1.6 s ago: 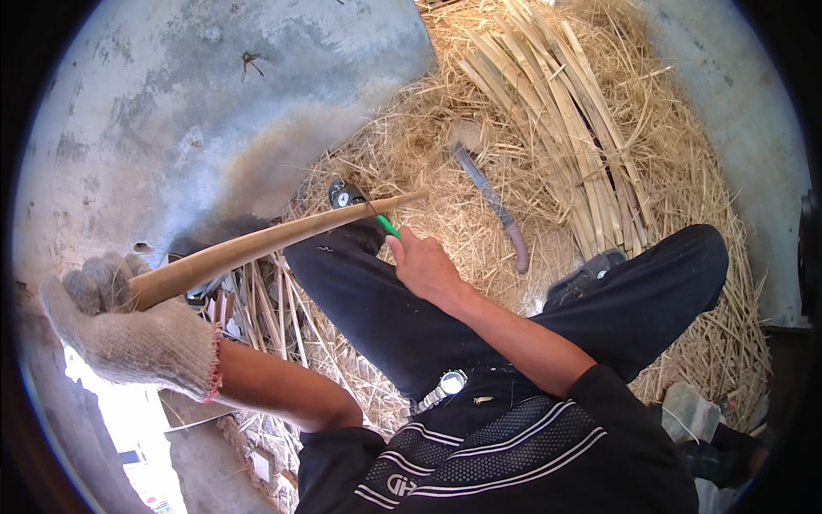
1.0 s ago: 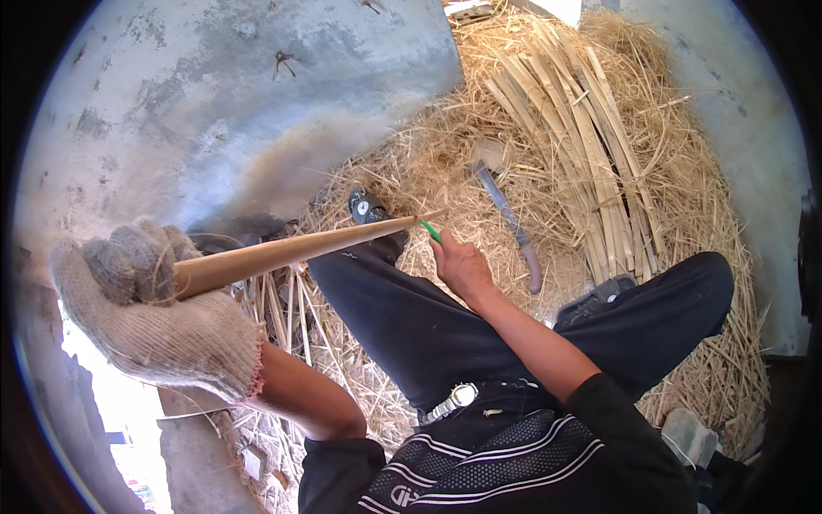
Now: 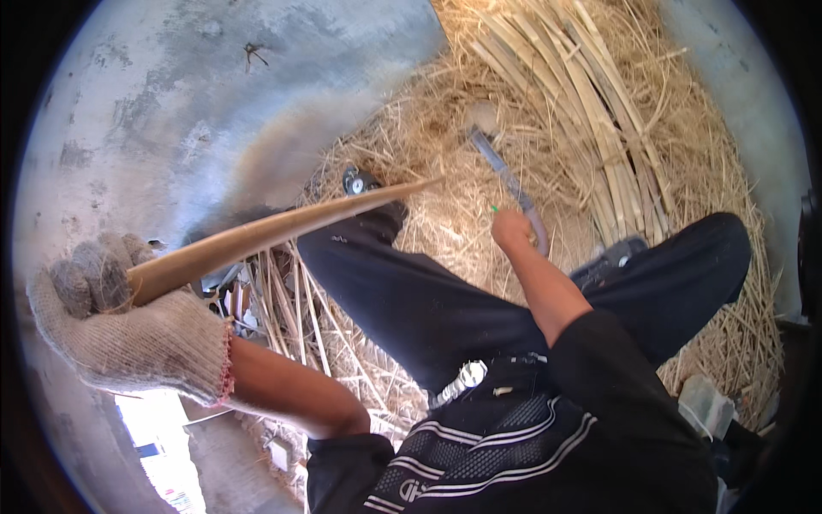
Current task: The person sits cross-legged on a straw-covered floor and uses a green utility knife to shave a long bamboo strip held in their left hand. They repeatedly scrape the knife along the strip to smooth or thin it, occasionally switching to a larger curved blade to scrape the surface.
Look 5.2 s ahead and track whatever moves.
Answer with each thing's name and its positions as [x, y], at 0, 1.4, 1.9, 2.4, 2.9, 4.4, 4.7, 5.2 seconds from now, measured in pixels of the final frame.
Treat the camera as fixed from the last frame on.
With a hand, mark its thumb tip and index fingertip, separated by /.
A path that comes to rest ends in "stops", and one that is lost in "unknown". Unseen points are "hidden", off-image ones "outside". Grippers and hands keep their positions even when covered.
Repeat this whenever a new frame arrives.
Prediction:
long bamboo strip: [289, 225] [298, 239] [290, 231] [268, 242] [278, 225] [270, 218] [284, 226] [241, 248]
green utility knife: [496, 209] [422, 216] [403, 207] [403, 212] [430, 203] [433, 179] [417, 193] [425, 200]
left hand: [64, 282]/[75, 263] [74, 296]/[68, 269] [73, 300]/[82, 277] [60, 293]/[93, 314] [67, 299]/[85, 283] [57, 214]/[90, 285] [55, 244]/[91, 311] [87, 265]/[128, 314]
right hand: [495, 223]/[499, 225] [421, 230]/[435, 231] [398, 226]/[413, 225] [408, 226]/[422, 226] [423, 215]/[432, 215] [432, 192]/[432, 197] [425, 208]/[433, 198] [425, 207]/[430, 208]

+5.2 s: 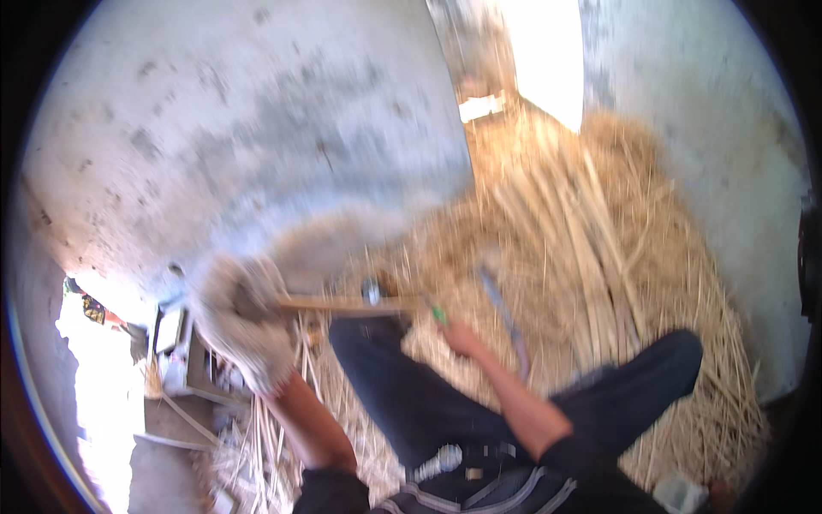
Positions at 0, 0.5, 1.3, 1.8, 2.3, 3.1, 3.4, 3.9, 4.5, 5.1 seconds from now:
long bamboo strip: [344, 306] [365, 323] [387, 347] [373, 340] [392, 309] [379, 324] [379, 321] [399, 318] [389, 313] [394, 307]
green utility knife: [438, 315] [430, 301] [397, 378] [408, 352] [418, 358] [418, 332] [398, 351] [421, 324] [399, 330] [416, 316]
left hand: [212, 260]/[231, 311] [307, 276]/[303, 268] [294, 369]/[316, 379] [210, 373]/[245, 400] [272, 320]/[301, 357] [245, 336]/[269, 371] [236, 343]/[262, 382] [300, 337]/[311, 357] [293, 327]/[294, 352] [298, 325]/[300, 350]
right hand: [438, 321]/[440, 322] [433, 321]/[431, 297] [407, 391]/[414, 382] [406, 374]/[416, 372] [418, 375]/[426, 372] [418, 350]/[431, 351] [396, 378]/[411, 377] [417, 342]/[432, 348] [409, 347]/[421, 348] [421, 332]/[431, 338]

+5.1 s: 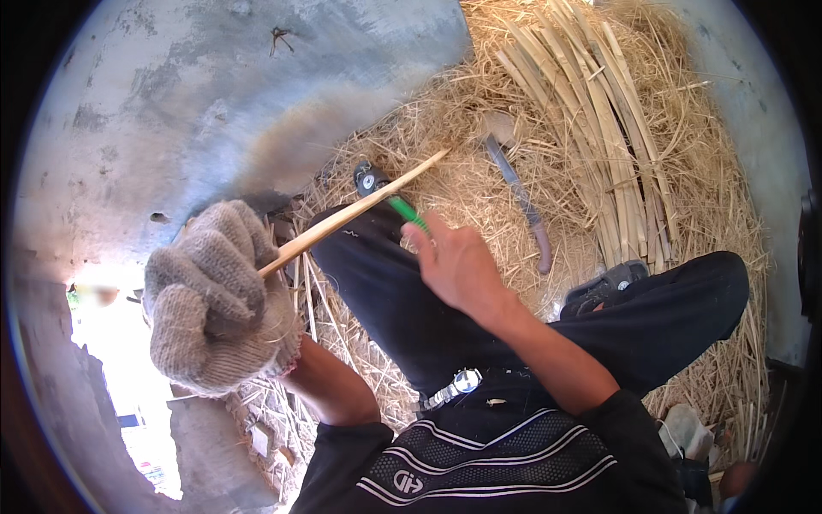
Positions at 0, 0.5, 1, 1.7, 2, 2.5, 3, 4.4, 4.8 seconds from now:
long bamboo strip: [344, 216] [323, 209] [351, 174] [356, 192] [354, 182] [341, 168] [339, 165] [329, 150] [326, 164]
green utility knife: [405, 211] [372, 211] [378, 217] [385, 226] [422, 195] [406, 193] [468, 187] [406, 163] [427, 169]
left hand: [188, 289]/[213, 320] [156, 259]/[187, 293] [140, 251]/[162, 293] [180, 307]/[199, 316] [164, 269]/[191, 293] [133, 216]/[167, 259] [142, 221]/[173, 255] [135, 181]/[150, 225] [149, 191]/[162, 232]
right hand: [413, 232]/[428, 237] [394, 219]/[416, 222] [478, 228]/[481, 229] [393, 243]/[412, 250] [414, 214]/[429, 225] [407, 211]/[420, 215] [468, 202]/[469, 210] [405, 175]/[419, 182] [423, 179]/[437, 187]

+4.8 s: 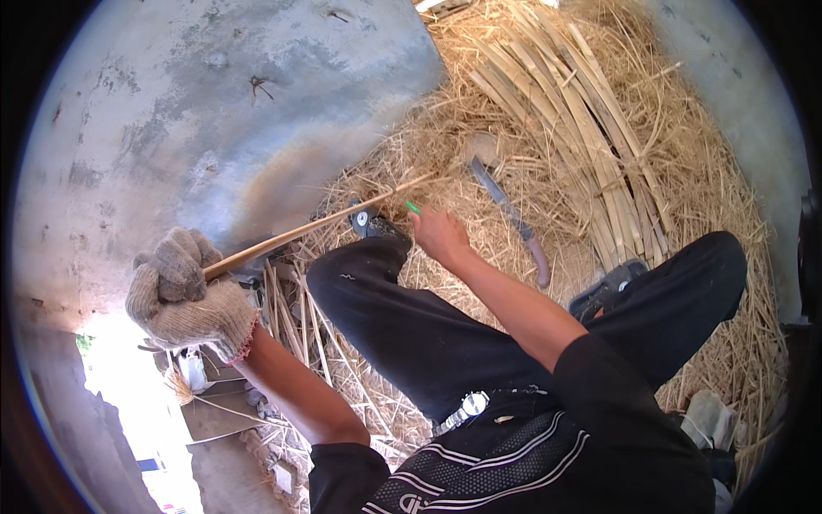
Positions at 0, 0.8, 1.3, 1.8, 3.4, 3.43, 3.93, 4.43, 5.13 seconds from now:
long bamboo strip: [308, 227] [260, 256] [295, 271] [291, 239] [278, 226] [278, 228] [285, 239] [276, 243] [270, 266]
green utility knife: [412, 207] [401, 214] [410, 242] [428, 231] [473, 236] [459, 231] [424, 226] [489, 248] [429, 228]
left hand: [152, 267]/[168, 302] [37, 306]/[60, 355] [86, 263]/[109, 332] [68, 274]/[93, 234] [87, 233]/[99, 260] [86, 237]/[98, 263] [76, 257]/[104, 229] [96, 233]/[115, 285] [101, 234]/[123, 273]
right hand: [410, 218]/[425, 223] [402, 218]/[418, 238] [408, 246]/[423, 253] [426, 241]/[443, 243] [476, 246]/[482, 251] [461, 242]/[467, 249] [428, 230]/[439, 240] [482, 255]/[486, 251] [433, 229]/[444, 228]

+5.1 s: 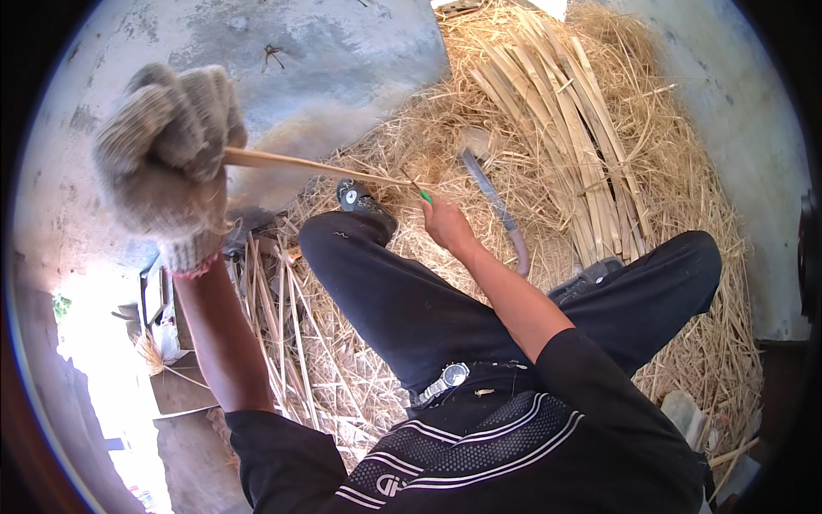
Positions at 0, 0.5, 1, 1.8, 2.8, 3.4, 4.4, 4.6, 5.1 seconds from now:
long bamboo strip: [306, 164] [304, 153] [296, 129] [293, 132] [307, 161] [291, 134] [306, 125] [299, 127] [298, 130]
green utility knife: [424, 195] [434, 201] [496, 265] stops
large curved knife: [500, 209] [500, 209] [500, 209] [500, 209] [501, 208] [497, 181] [470, 179] [438, 210] [440, 206]
left hand: [149, 98]/[150, 152] [124, 101]/[131, 152] [134, 74]/[139, 95] [133, 111]/[117, 114] [117, 141]/[124, 116] [136, 79]/[154, 88] [155, 41]/[150, 88] [158, 47]/[153, 92] [146, 67]/[143, 98]
right hand: [424, 202]/[434, 204] [431, 214]/[437, 219] [408, 192]/[407, 205] [401, 179]/[394, 183] [514, 251]/[526, 237] [512, 205]/[526, 209] [487, 223]/[506, 210] [444, 246]/[461, 238] [444, 232]/[461, 239]

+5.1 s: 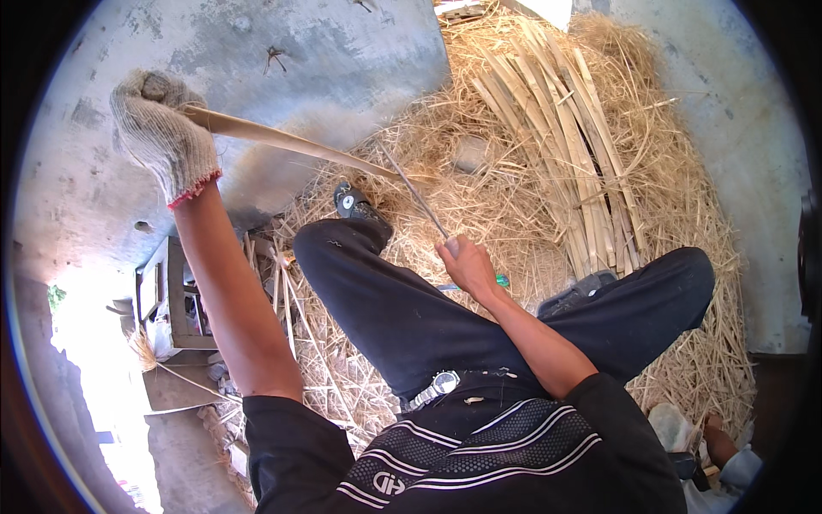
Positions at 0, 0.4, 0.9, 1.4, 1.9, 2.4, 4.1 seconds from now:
long bamboo strip: [293, 144] [303, 144] [298, 145] [318, 123] [315, 113] [331, 113] hidden
large curved knife: [432, 218] [432, 216] [428, 217] [438, 209] [448, 194] [453, 204] [498, 145]
left hand: [145, 77]/[143, 108] [149, 75]/[148, 104] [154, 61]/[153, 96] [168, 38]/[171, 68] [166, 27]/[170, 52] [178, 13]/[176, 35] unknown
right hand: [435, 244]/[452, 251] [437, 244]/[454, 248] [439, 245]/[455, 249] [435, 235]/[450, 245] [446, 211]/[464, 228] [445, 226]/[459, 236] [478, 182]/[484, 207]

